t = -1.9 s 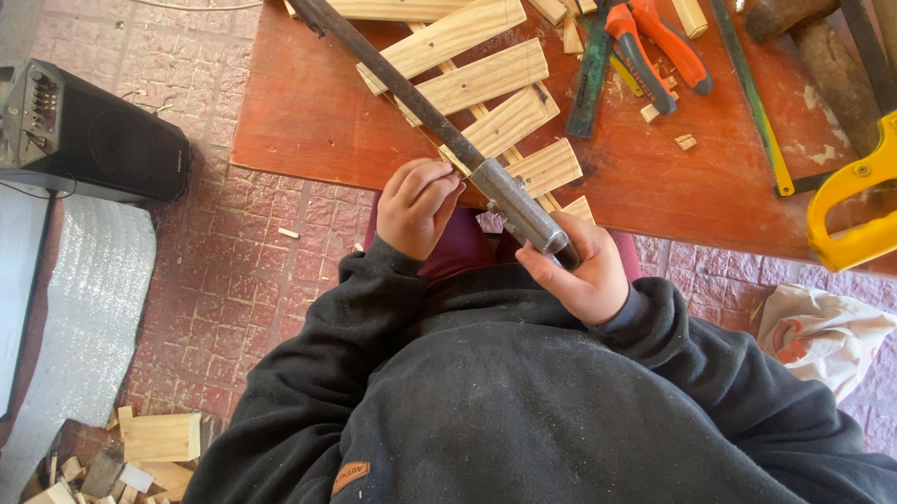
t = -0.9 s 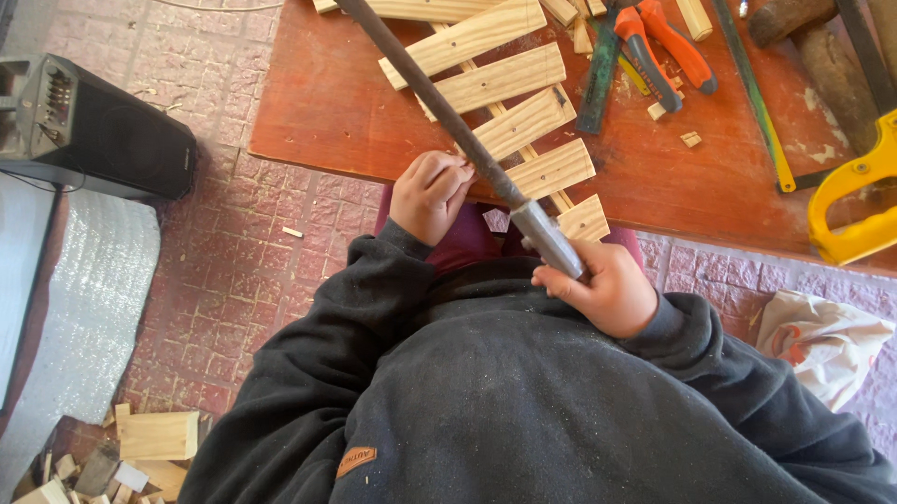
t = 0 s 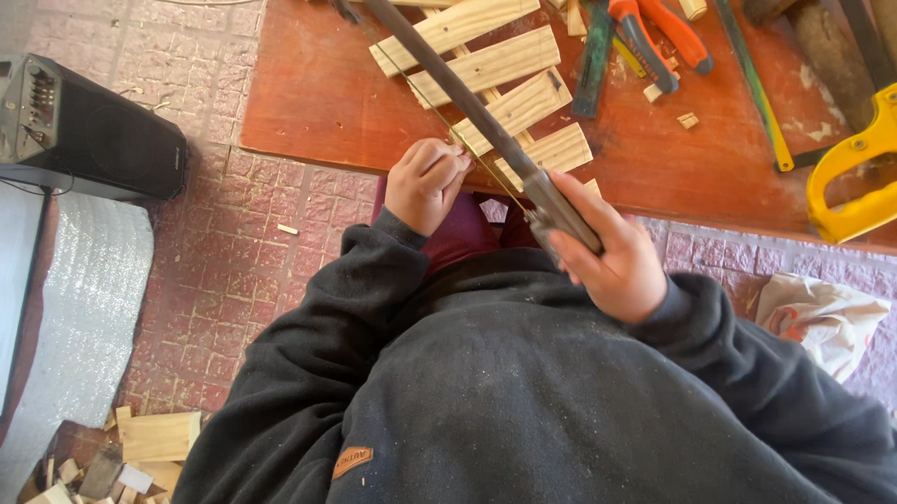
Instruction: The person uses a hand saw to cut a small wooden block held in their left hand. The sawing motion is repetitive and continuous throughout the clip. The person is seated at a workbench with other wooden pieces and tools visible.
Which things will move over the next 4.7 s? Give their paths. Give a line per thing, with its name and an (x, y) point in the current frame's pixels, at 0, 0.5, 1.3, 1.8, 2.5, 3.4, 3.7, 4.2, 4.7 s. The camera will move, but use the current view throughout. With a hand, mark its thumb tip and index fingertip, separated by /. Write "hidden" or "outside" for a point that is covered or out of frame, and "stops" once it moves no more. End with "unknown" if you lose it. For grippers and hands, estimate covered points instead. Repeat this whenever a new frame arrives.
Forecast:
metal-framed hacksaw: (469, 106) (471, 97) (457, 85) (463, 67) (459, 78) (471, 114) (467, 110) (451, 92) (477, 127)
left hand: (472, 159)/(466, 168) (470, 157)/(464, 169) (477, 163)/(471, 170) (473, 164)/(468, 157) (471, 161)/(466, 140) (475, 176)/(500, 130) (473, 174)/(499, 129) (481, 168)/(503, 125) (481, 170)/(497, 130)
right hand: (557, 237)/(554, 176) (557, 224)/(555, 168) (564, 226)/(561, 169) (555, 198)/(551, 142) (550, 204)/(546, 145) (585, 243)/(577, 186) (581, 242)/(570, 185) (546, 214)/(538, 156) (593, 254)/(582, 196)

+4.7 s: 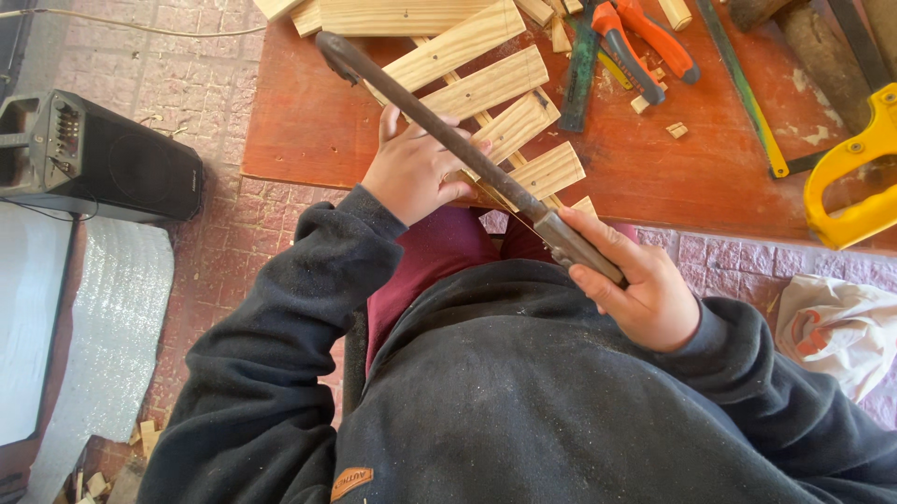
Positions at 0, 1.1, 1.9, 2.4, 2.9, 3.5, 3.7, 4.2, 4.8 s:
metal-framed hacksaw: (460, 148) (480, 157) (472, 156) (430, 115) (437, 116) (449, 115) (470, 140) stops
left hand: (472, 187)/(485, 147) (471, 186)/(488, 143) (470, 191)/(463, 173) (465, 180)/(459, 178) (461, 174)/(453, 180) stops
right hand: (579, 269)/(567, 212) (597, 278)/(585, 223) (599, 319)/(588, 241) (546, 253)/(536, 197) (547, 247)/(538, 195) (555, 248)/(547, 198) (587, 276)/(581, 224) (594, 282)/(589, 231) (586, 279)/(580, 225)

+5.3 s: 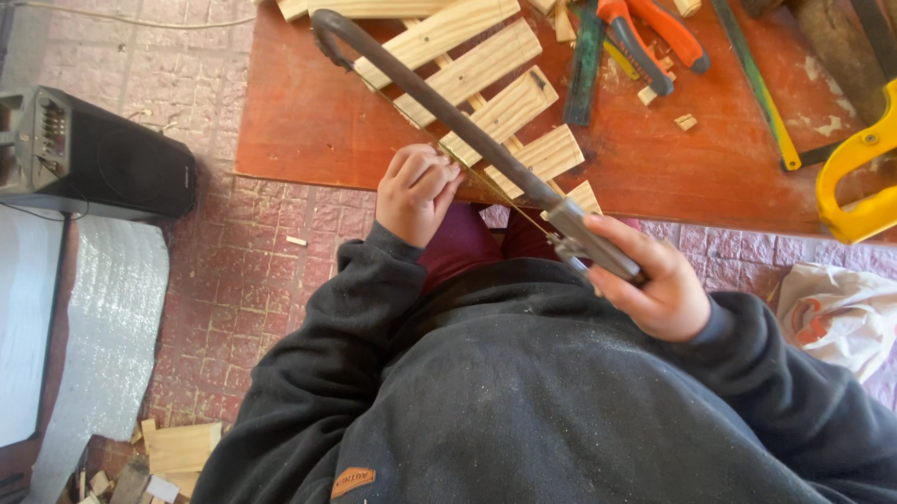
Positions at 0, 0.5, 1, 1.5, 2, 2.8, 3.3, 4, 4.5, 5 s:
metal-framed hacksaw: (468, 134) (430, 98) (434, 107) (472, 138) (492, 157) (469, 130) (499, 144) (492, 144) (499, 150) (486, 135)
right hand: (589, 272)/(581, 220) (547, 233)/(538, 178) (543, 229)/(534, 174) (590, 268)/(582, 212) (628, 295)/(620, 235) (586, 249)/(574, 192) (627, 276)/(617, 218) (632, 273)/(619, 216) (632, 284)/(620, 226) (620, 272)/(606, 212)

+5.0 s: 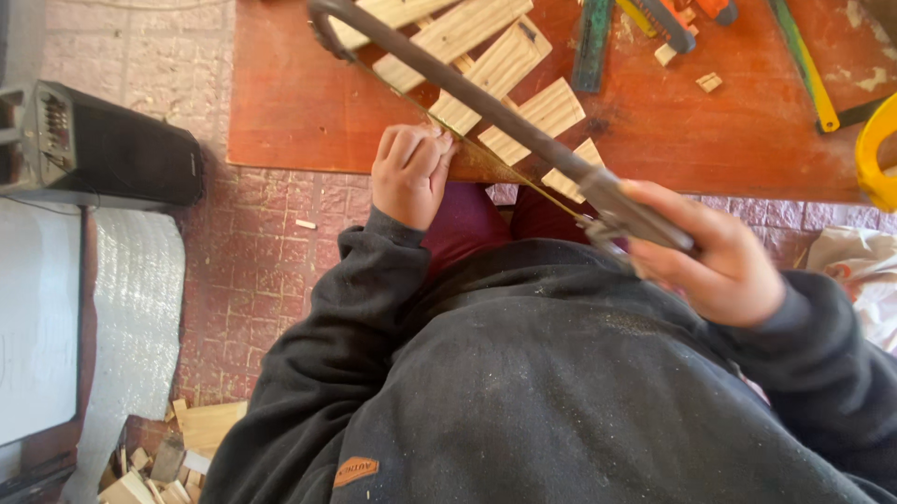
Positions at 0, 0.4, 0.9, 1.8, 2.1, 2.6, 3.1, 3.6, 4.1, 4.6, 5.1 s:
metal-framed hacksaw: (488, 109) (432, 82) (458, 98) (484, 116) (502, 126) (497, 118) (494, 115) (496, 114) (495, 115) (502, 93) (495, 108)
small wooden block: hidden hidden hidden hidden (442, 131) (438, 125) (431, 113) (432, 115) (430, 114) (435, 116) (436, 123)
left hand: (454, 143)/(447, 150) (454, 140)/(447, 146) (453, 140)/(448, 148) (452, 139)/(446, 144) (450, 140)/(439, 135) (447, 139)/(436, 142) (446, 138)/(404, 117) (455, 138)/(423, 128) (443, 136)/(434, 137) (468, 139)/(404, 96) (464, 140)/(412, 113)
right hand: (636, 253)/(621, 189) (563, 209)/(551, 148) (600, 224)/(588, 162) (636, 259)/(623, 198) (665, 281)/(654, 217) (661, 279)/(652, 215) (661, 275)/(653, 215) (660, 274)/(654, 213) (659, 277)/(650, 213) (665, 278)/(667, 215) (656, 277)/(652, 216)

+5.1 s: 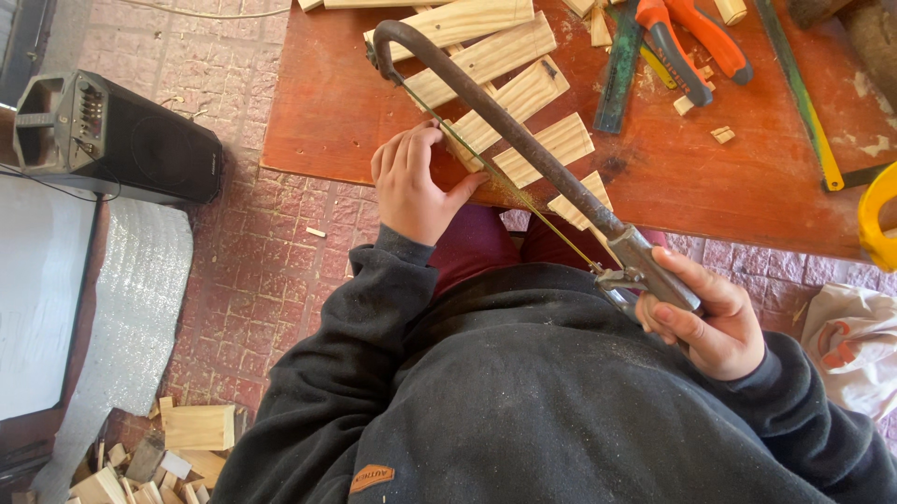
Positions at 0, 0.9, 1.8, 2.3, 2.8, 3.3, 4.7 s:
metal-framed hacksaw: (519, 140) (507, 151) (498, 139) (513, 148) (470, 125) (478, 124) (460, 109)
left hand: (486, 167)/(440, 138) (475, 168)/(466, 164) (476, 167)/(464, 168) (479, 166)/(466, 164) (479, 167)/(466, 164) (476, 170)/(467, 164) (477, 169)/(454, 157)
right hand: (660, 312)/(659, 254) (661, 314)/(647, 249) (623, 267)/(609, 202) (652, 289)/(641, 235) (596, 250)/(584, 196) (608, 261)/(597, 208) (558, 232)/(551, 177)

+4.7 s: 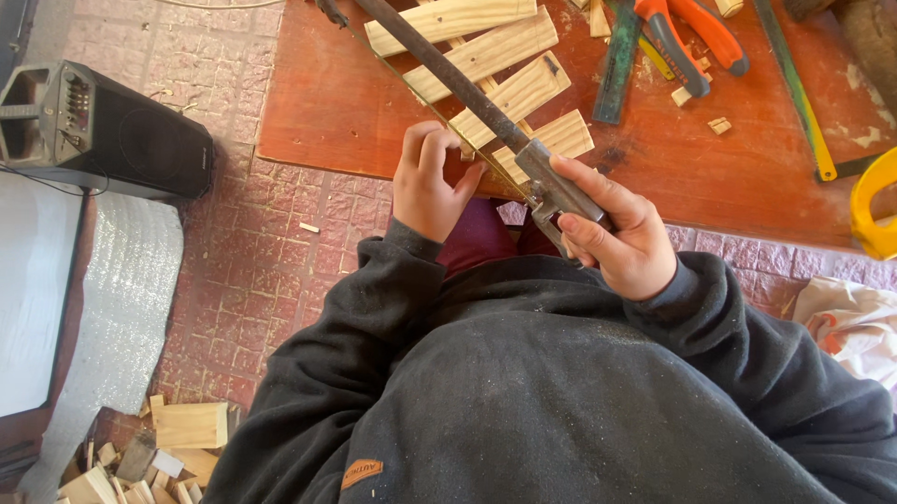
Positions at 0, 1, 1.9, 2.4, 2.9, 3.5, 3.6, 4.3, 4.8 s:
metal-framed hacksaw: (465, 95) (455, 84) (450, 97) (468, 100) (484, 127) (463, 120) (477, 109) (515, 71) (462, 115)
left hand: (479, 159)/(457, 146) (470, 154)/(461, 155) (468, 153)/(461, 156) (468, 153)/(462, 155) (469, 153)/(460, 153) (461, 154)/(462, 154) (464, 156)/(464, 151) stops
right hand: (563, 220)/(557, 165) (547, 206)/(541, 146) (558, 237)/(554, 183) (573, 240)/(572, 186) (602, 266)/(596, 205) (587, 255)/(576, 204) (594, 247)/(583, 196) (640, 187)/(628, 129) (583, 254)/(575, 202)

